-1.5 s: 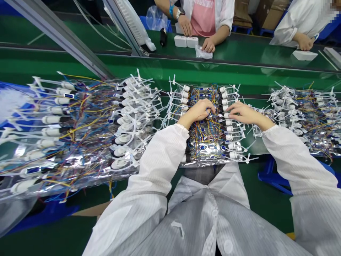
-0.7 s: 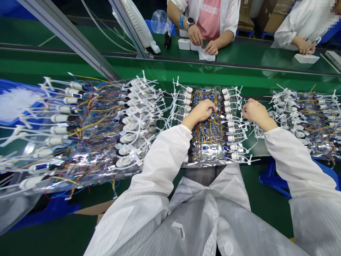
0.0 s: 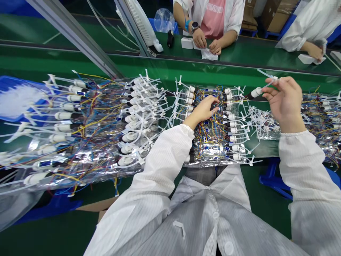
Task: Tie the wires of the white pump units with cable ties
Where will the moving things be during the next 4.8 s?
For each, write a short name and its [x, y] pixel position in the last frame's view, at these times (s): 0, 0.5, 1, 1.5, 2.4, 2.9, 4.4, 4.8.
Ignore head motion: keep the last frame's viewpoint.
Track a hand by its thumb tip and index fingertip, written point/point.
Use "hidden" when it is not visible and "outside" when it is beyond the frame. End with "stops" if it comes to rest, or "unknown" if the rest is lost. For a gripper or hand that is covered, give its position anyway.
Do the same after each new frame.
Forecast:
white pump unit with wires and cable tie: [256, 92] [274, 105] [275, 112] [267, 113] [268, 119] [267, 121] [339, 118] [326, 131]
left hand: [217, 108]/[219, 104] [217, 104]/[216, 108] [215, 103]/[216, 106] [227, 111]/[230, 110] stops
right hand: [276, 79]/[277, 85] [299, 97]/[302, 101] [301, 104]/[302, 108] [293, 102]/[293, 109] [294, 112]/[294, 117] [292, 112]/[291, 118] outside outside

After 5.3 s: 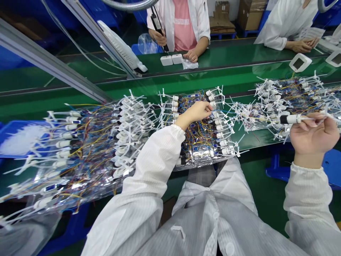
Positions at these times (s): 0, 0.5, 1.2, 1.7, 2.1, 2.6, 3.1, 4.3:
white pump unit with wires and cable tie: [291, 119] [288, 122] [286, 124] [286, 127] [279, 126] [276, 143] [272, 168] [266, 167]
left hand: [210, 115]/[212, 112] [211, 118]/[213, 113] [212, 118]/[216, 112] [212, 117]/[213, 113] [209, 112]/[207, 111] [238, 158]/[233, 157] [257, 184]/[249, 175] [255, 181]/[246, 174]
right hand: [327, 116]/[331, 125] [320, 120]/[322, 128] [315, 122]/[317, 125] [309, 124]/[309, 130] [307, 127]/[307, 130] [292, 148]/[289, 150] [263, 180]/[270, 182] [253, 176]/[264, 180]

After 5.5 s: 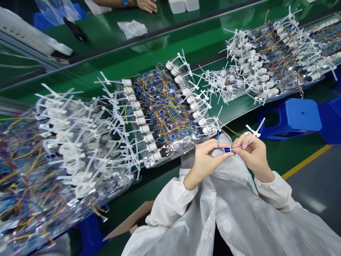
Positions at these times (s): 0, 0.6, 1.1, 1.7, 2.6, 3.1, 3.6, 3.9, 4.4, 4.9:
white pump unit with wires and cable tie: [247, 134] [215, 115] hidden [142, 56] [168, 77] [171, 78] [174, 80] stops
white pump unit with wires and cable tie: [194, 107] [194, 107] [194, 107] [194, 107] [194, 107] [194, 107] [194, 107] [194, 107] [175, 80] [192, 84]
left hand: [236, 155]/[231, 147] [234, 144]/[213, 103] unknown
right hand: [233, 149]/[242, 149] [237, 142]/[239, 129] [191, 73]/[195, 71] [165, 57]/[174, 67] [192, 78]/[193, 75] [186, 80]/[188, 81] [193, 70]/[192, 71] [196, 71]/[198, 70] [179, 54]/[187, 55] [172, 29]/[182, 57]

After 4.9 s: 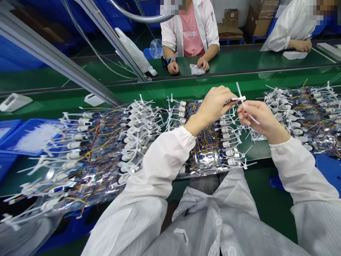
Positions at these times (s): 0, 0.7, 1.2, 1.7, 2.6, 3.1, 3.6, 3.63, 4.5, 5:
white pump unit with wires and cable tie: [235, 127] [256, 138] [260, 143] [270, 149] [266, 151] [265, 154] [281, 157] [282, 157] [294, 164] [311, 166]
left hand: [235, 100]/[236, 100] [227, 131]/[228, 124] [224, 132]/[227, 125] [225, 134]/[225, 131] [226, 129]/[224, 130] [225, 128]/[225, 130] [225, 133]/[227, 133] [225, 133]/[228, 133] [225, 128]/[227, 128] [225, 127]/[226, 128]
right hand: [242, 98]/[238, 110] [279, 145]/[273, 149] [289, 155]/[282, 161] [302, 160]/[293, 165] [295, 168]/[286, 171] [293, 168]/[284, 171] [316, 175]/[306, 177] [318, 176]/[307, 178] outside/[326, 198] outside

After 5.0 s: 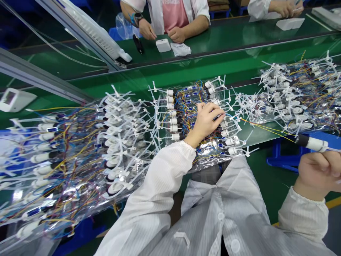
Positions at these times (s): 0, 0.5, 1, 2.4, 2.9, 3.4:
white pump unit with wires and cable tie: [313, 144] [301, 144] [303, 143] [299, 142] stops
left hand: [222, 114]/[224, 114] [208, 105]/[211, 101] [199, 104]/[202, 104] [208, 114]/[208, 111] [209, 115]/[210, 112] [208, 117]/[209, 116]

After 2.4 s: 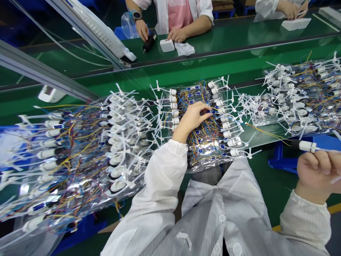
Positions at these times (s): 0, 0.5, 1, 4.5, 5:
left hand: [211, 114]/[212, 111] [212, 116]/[213, 112] [211, 117]/[212, 116] [223, 116]/[223, 115] [225, 120]/[229, 120]

